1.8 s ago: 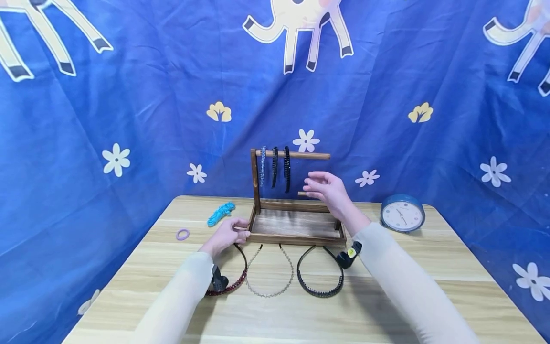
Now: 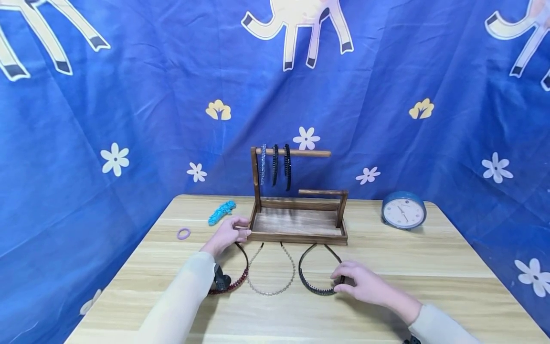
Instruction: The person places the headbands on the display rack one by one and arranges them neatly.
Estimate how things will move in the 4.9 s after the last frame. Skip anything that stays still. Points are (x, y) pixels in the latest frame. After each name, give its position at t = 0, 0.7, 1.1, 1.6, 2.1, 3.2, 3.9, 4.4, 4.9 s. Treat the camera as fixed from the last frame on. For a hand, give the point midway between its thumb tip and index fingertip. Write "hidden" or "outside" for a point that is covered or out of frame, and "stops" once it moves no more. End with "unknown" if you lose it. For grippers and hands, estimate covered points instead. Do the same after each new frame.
black toothed headband: (321, 271) (322, 272) (322, 272) (325, 268) (330, 262) (354, 240) (375, 210) (379, 196) (372, 180)
right hand: (318, 285) (315, 293) (316, 296) (318, 288) (321, 276) (353, 236) (376, 205) (379, 187) (366, 172)

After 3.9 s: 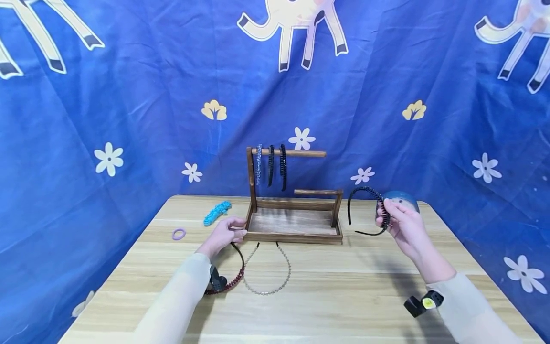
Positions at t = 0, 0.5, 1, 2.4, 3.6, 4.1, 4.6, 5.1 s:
black toothed headband: (369, 209) (372, 195) (366, 179) (324, 162) (295, 166) stops
right hand: (370, 204) (373, 187) (360, 172) (315, 151) (283, 157) (283, 155) (294, 159) (302, 173)

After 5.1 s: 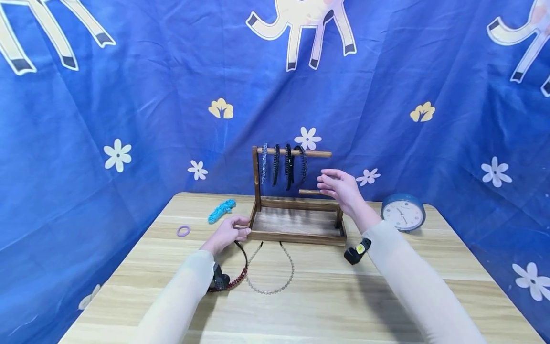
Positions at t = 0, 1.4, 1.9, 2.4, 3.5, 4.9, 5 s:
thin pearl headband: (270, 270) (270, 270) (270, 270) (271, 271) (281, 269) (297, 245) (299, 246)
right hand: (308, 173) (269, 270) (262, 289) (264, 295) (269, 294) (287, 248) (289, 246)

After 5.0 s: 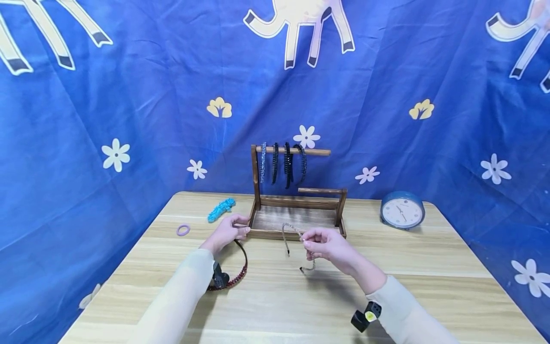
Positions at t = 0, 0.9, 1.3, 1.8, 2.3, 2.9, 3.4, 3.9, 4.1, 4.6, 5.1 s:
thin pearl headband: (298, 245) (334, 228) (357, 215) (378, 193) (373, 180) (355, 165) (337, 160) (319, 163) (315, 164) (312, 166) (311, 167)
right hand: (288, 244) (325, 224) (351, 210) (371, 187) (364, 170) (346, 153) (325, 146) (305, 149) (301, 150) (297, 154) (297, 155)

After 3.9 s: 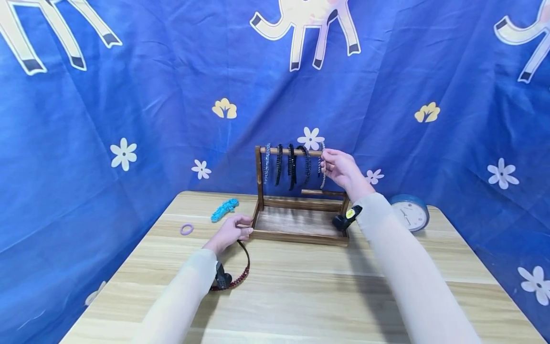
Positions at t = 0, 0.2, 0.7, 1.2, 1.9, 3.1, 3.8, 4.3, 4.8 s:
left hand: (237, 226) (237, 226) (238, 227) (238, 227) (237, 226) (218, 224) (186, 230) (177, 236) (181, 236)
right hand: (309, 151) (305, 152) (301, 155) (301, 157) (304, 155) (294, 204) (237, 260) (218, 282) (229, 293)

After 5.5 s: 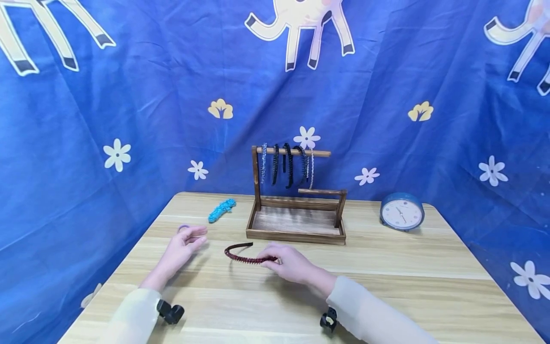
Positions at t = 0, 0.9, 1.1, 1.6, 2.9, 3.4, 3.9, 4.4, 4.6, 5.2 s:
dark red beaded headband: (250, 256) (288, 237) (296, 238) (316, 243) (367, 192) (372, 173) (358, 161) (350, 159) (344, 159) (325, 164)
left hand: (190, 234) (225, 229) (229, 229) stops
right hand: (244, 264) (286, 229) (295, 228) (317, 231) (372, 181) (375, 161) (359, 149) (347, 149) (337, 150) (317, 157)

